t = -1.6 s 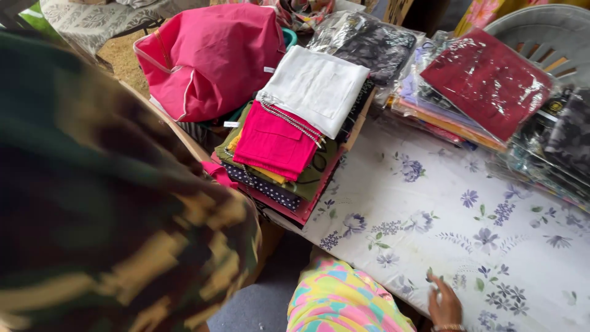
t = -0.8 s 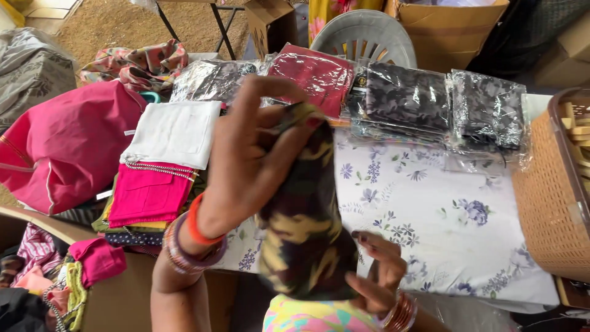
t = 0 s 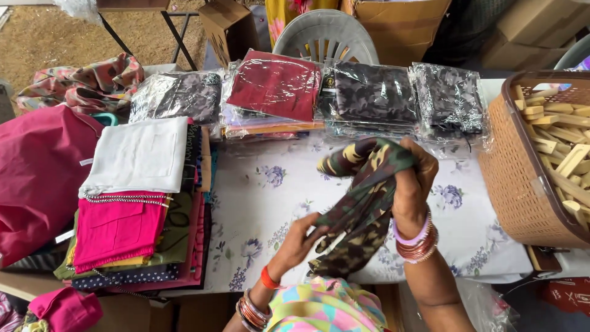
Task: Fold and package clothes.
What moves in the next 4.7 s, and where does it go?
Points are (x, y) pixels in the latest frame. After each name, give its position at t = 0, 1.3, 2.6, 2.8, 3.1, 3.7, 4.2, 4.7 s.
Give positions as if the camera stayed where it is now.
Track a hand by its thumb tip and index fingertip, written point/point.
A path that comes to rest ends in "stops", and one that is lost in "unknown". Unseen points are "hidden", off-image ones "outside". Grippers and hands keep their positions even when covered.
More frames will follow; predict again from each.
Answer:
green camouflage pants: (360, 207) (339, 228) (318, 210) (328, 195) (329, 201) (327, 211) (335, 221) (330, 232)
left hand: (322, 228)/(321, 219) (274, 171)/(281, 164) (251, 223)/(234, 214) (254, 223)/(237, 217) (251, 226)/(236, 217) (237, 249)/(211, 239) (236, 253)/(219, 237) (230, 263)/(214, 241)
right hand: (395, 155)/(392, 169) (517, 245)/(524, 242) (439, 197)/(446, 202) (465, 209)/(481, 213) (425, 236)/(433, 235) (463, 221)/(461, 226) (492, 226)/(510, 223) (496, 246)/(506, 242)

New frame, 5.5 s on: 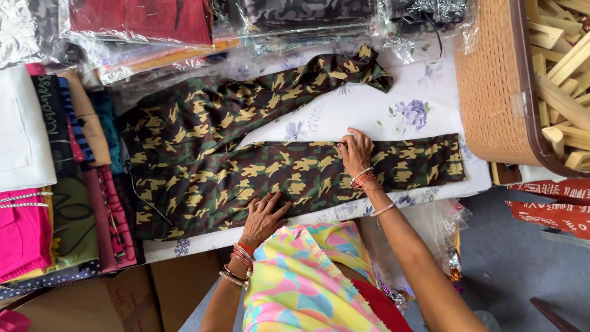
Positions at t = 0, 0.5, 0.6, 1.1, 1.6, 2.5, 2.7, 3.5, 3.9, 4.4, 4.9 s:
green camouflage pants: (272, 177) (272, 176) (276, 171) (264, 166) (254, 167) (262, 172) (258, 171) (251, 170) (246, 177) (257, 174) (255, 180)
left hand: (286, 221)/(290, 202) (269, 179)/(260, 160) (271, 176)/(260, 155) (281, 191)/(268, 170) (246, 221)/(237, 211) (219, 207)/(213, 205) (207, 152)/(202, 148) (211, 174)/(196, 157) (158, 199)/(147, 187) (192, 183)/(173, 165) (161, 194)/(139, 183)
right hand: (338, 148)/(340, 137) (378, 168)/(384, 146) (412, 155)/(428, 134) (414, 135)/(418, 133) (409, 132)/(413, 125) (446, 162)/(458, 155) (380, 164)/(386, 155) (313, 188)/(312, 171) (311, 190)/(311, 173) (252, 202)/(254, 177) (380, 177)/(398, 162)

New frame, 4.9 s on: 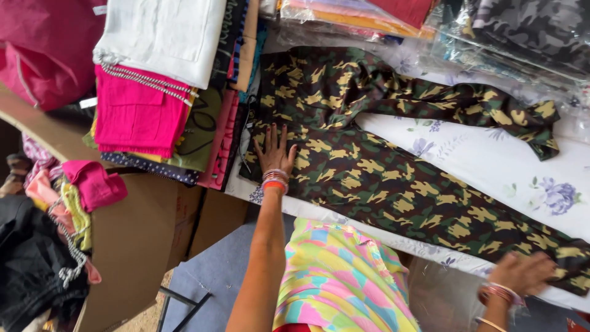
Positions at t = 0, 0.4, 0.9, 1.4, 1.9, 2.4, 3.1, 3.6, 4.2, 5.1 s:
green camouflage pants: (383, 180) (388, 174) (387, 178) (394, 176) (403, 180) (389, 188) (395, 184) (392, 186) (387, 183) (392, 173)
left hand: (297, 145)/(285, 125) (331, 158)/(318, 138) (320, 160)/(304, 142) (322, 157)/(306, 138) (365, 172)/(363, 151) (288, 143)/(279, 126) (266, 140)/(250, 143) (282, 146)/(279, 134) (361, 189)/(363, 164) (358, 189)/(358, 164)
right hand: (507, 250)/(538, 248) (472, 226)/(501, 221) (559, 290)/(584, 307) (586, 285)/outside (494, 232)/(529, 226) (552, 252)/outside (561, 245)/outside (548, 241)/(589, 244) (564, 234)/outside (519, 233)/(552, 229)

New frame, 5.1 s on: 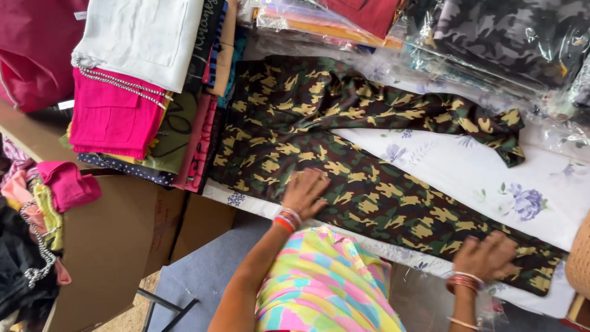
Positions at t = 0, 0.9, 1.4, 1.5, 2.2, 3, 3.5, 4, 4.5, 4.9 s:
green camouflage pants: (355, 184) (355, 191) (344, 181) (345, 177) (354, 177) (360, 195) (361, 197) (355, 194) (358, 203) (368, 208)
left hand: (322, 202)/(322, 177) (273, 151)/(263, 133) (267, 110)/(262, 102) (265, 100)/(265, 89) (268, 74)/(269, 66) (225, 183)/(230, 174) (229, 172)/(209, 169) (223, 172)/(213, 165) (223, 180)/(214, 168) (229, 183)/(222, 172)
right hand: (474, 240)/(504, 234) (483, 237)/(516, 238) (490, 188)/(509, 176) (481, 170)/(492, 156) (537, 158)/(545, 150) (523, 281)/(539, 275) (540, 281)/(557, 293) (533, 291)/(549, 295) (525, 296)/(538, 299) (528, 305)/(542, 304)

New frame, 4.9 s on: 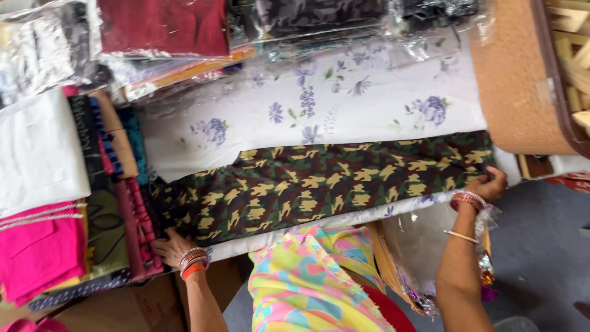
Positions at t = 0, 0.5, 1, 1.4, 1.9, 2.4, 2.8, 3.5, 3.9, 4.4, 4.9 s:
green camouflage pants: (313, 182) (311, 178) (309, 175) (309, 173) (308, 172) (299, 164) (298, 171) (297, 174) (298, 172) (305, 174) (311, 179)
left hand: (186, 237)/(173, 231) (242, 154)/(248, 146) (250, 157)/(245, 157) (242, 148)/(240, 146) (245, 210)/(222, 196) (191, 185)/(170, 178) (179, 194)/(156, 188) (201, 224)/(176, 222) (250, 182)/(226, 170) (247, 144)/(231, 129) (242, 156)/(226, 142)
right hand: (483, 176)/(490, 167) (465, 136)/(465, 122) (468, 131)/(460, 123) (465, 131)/(460, 118) (436, 141)/(454, 125) (420, 138)/(439, 122) (430, 145)/(454, 135) (431, 152)/(454, 140) (377, 158)/(392, 137) (422, 132)/(439, 115) (435, 135)/(452, 117)

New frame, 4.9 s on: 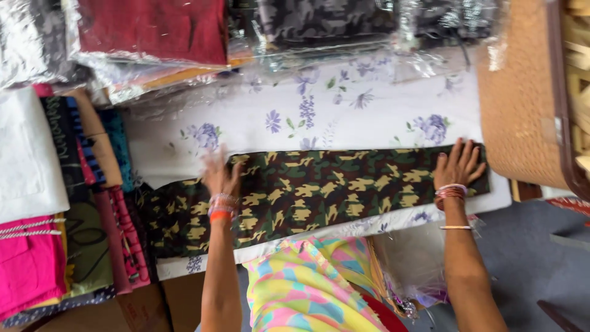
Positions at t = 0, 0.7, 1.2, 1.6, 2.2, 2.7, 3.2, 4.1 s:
green camouflage pants: (309, 189) (300, 182) (301, 180) (311, 183) (312, 228) (309, 182) (296, 174) (302, 171)
left hand: (238, 165)/(220, 148) (174, 237)/(164, 252) (166, 237)/(157, 243) (172, 239)/(164, 222) (111, 255)/(106, 245) (147, 171)/(136, 172) (219, 171)/(207, 157) (252, 140)/(248, 139)
right hand: (444, 157)/(464, 140) (470, 177)/(489, 185) (479, 180)/(485, 169) (483, 181)/(486, 167) (521, 176)/(535, 172) (496, 141)/(507, 140) (473, 142)/(496, 134) (403, 166)/(408, 165)

